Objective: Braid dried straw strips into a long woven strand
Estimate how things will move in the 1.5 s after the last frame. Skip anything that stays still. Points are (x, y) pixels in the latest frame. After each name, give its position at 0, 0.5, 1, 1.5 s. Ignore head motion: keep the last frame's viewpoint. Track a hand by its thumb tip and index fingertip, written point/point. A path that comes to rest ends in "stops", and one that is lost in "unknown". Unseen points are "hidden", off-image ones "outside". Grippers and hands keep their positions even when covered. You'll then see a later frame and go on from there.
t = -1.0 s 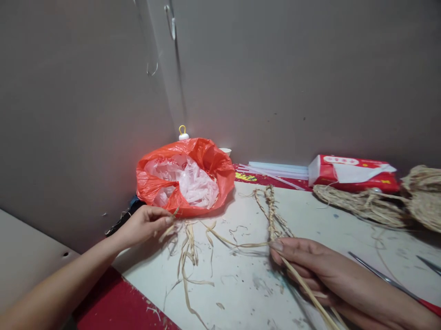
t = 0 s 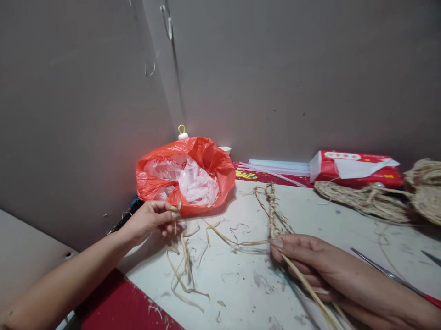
thin straw strip: (175, 222) (179, 230) stops
long curled straw strip: (181, 275) (179, 286) (180, 286) (184, 298)
left hand: (180, 214)/(176, 219) (166, 222)/(169, 211) (199, 251)/(194, 256) (178, 287)/(196, 293)

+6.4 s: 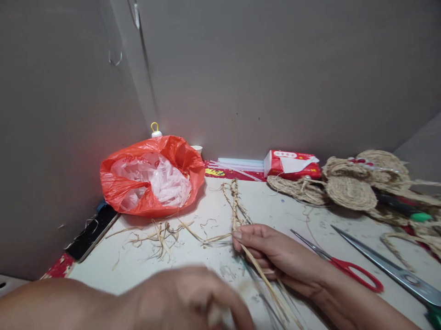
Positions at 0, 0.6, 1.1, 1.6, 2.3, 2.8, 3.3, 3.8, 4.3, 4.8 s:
right hand: (232, 232)/(241, 251) (230, 234)/(240, 248) (231, 234)/(238, 250) (232, 237)/(240, 252) (225, 238)/(239, 252) (225, 242)/(236, 259) (236, 248)/(243, 264) (228, 252)/(232, 267) (239, 265)/(234, 262) (236, 226)/(242, 238)

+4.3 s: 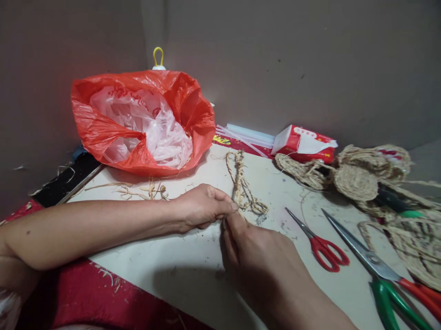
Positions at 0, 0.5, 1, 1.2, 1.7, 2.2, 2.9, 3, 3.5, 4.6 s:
left hand: (241, 207)/(232, 216) (240, 203)/(231, 210) (237, 207)/(232, 217) (234, 206)/(232, 217) (234, 222)/(236, 227) (228, 195)/(229, 203) (228, 208)/(229, 223) (231, 210)/(228, 221) (230, 210)/(221, 215) (244, 206)/(230, 213)
right hand: (231, 231)/(225, 228) (250, 197)/(247, 209) (234, 202)/(249, 223) (233, 203)/(247, 222) (229, 203)/(240, 225) (229, 204)/(235, 219) (227, 216)/(235, 228) (229, 215)/(236, 230) (235, 215)/(243, 233) (231, 292)/(253, 310)

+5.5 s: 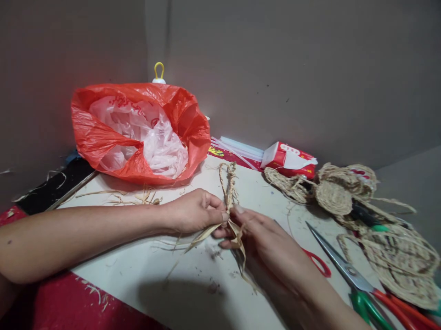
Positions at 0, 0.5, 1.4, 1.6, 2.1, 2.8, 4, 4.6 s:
left hand: (236, 217)/(227, 227) (231, 220)/(229, 232) (225, 229)/(224, 241) (225, 235)/(224, 240) (221, 205)/(222, 217) (225, 223)/(223, 236) (233, 223)/(225, 235) (238, 224)/(227, 237)
right hand: (230, 208)/(227, 219) (226, 214)/(232, 237) (222, 217)/(231, 236) (222, 217)/(238, 242) (225, 214)/(230, 232) (220, 225)/(222, 240) (217, 236)/(215, 248) (232, 210)/(226, 231)

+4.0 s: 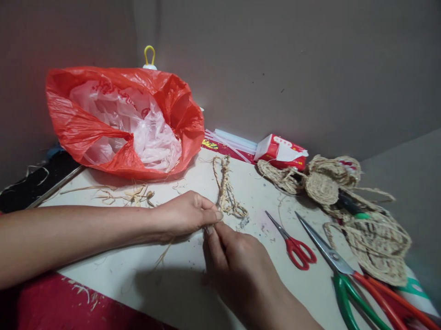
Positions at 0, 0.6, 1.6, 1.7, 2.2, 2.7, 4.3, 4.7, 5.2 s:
pale straw strip: hidden hidden hidden hidden hidden hidden hidden (159, 108) (176, 176)
left hand: (225, 217)/(217, 229) (230, 217)/(219, 231) (214, 242)/(219, 242) (213, 243)/(217, 242) (221, 227)/(218, 243) (215, 215)/(194, 221) (192, 137)/(190, 134) (166, 112)/(159, 116) (173, 173)/(165, 178)
right hand: (209, 230)/(208, 242) (225, 203)/(218, 225) (211, 212)/(223, 236) (209, 214)/(218, 242) (212, 211)/(218, 239) (217, 218)/(223, 230) (212, 222)/(226, 233) (212, 222)/(224, 232) (216, 225)/(227, 233)

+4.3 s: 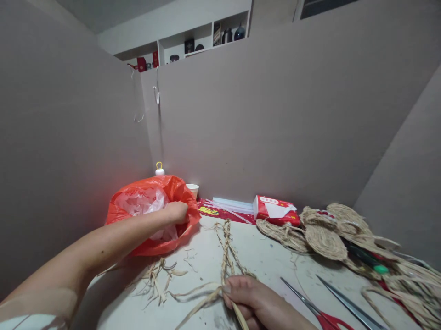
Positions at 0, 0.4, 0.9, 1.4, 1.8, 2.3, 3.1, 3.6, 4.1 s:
pale straw strip: hidden (170, 201) (181, 244) (196, 261) (190, 253) (193, 300) (187, 304) (192, 317) (192, 319)
left hand: (196, 212)/(195, 209) (174, 203)/(170, 205) (178, 242)/(175, 246) (198, 265)/(202, 253) (192, 254)/(190, 260) (231, 283)/(230, 294) (229, 284)/(221, 290) (235, 286)/(224, 289) (229, 281)/(221, 285)
right hand: (218, 289)/(233, 301) (219, 290)/(232, 301) (221, 291)/(233, 301) (219, 288)/(232, 300) (220, 288)/(231, 300) (222, 280)/(232, 299) (221, 288)/(232, 305) (228, 295)/(236, 316) (247, 281)/(257, 304)

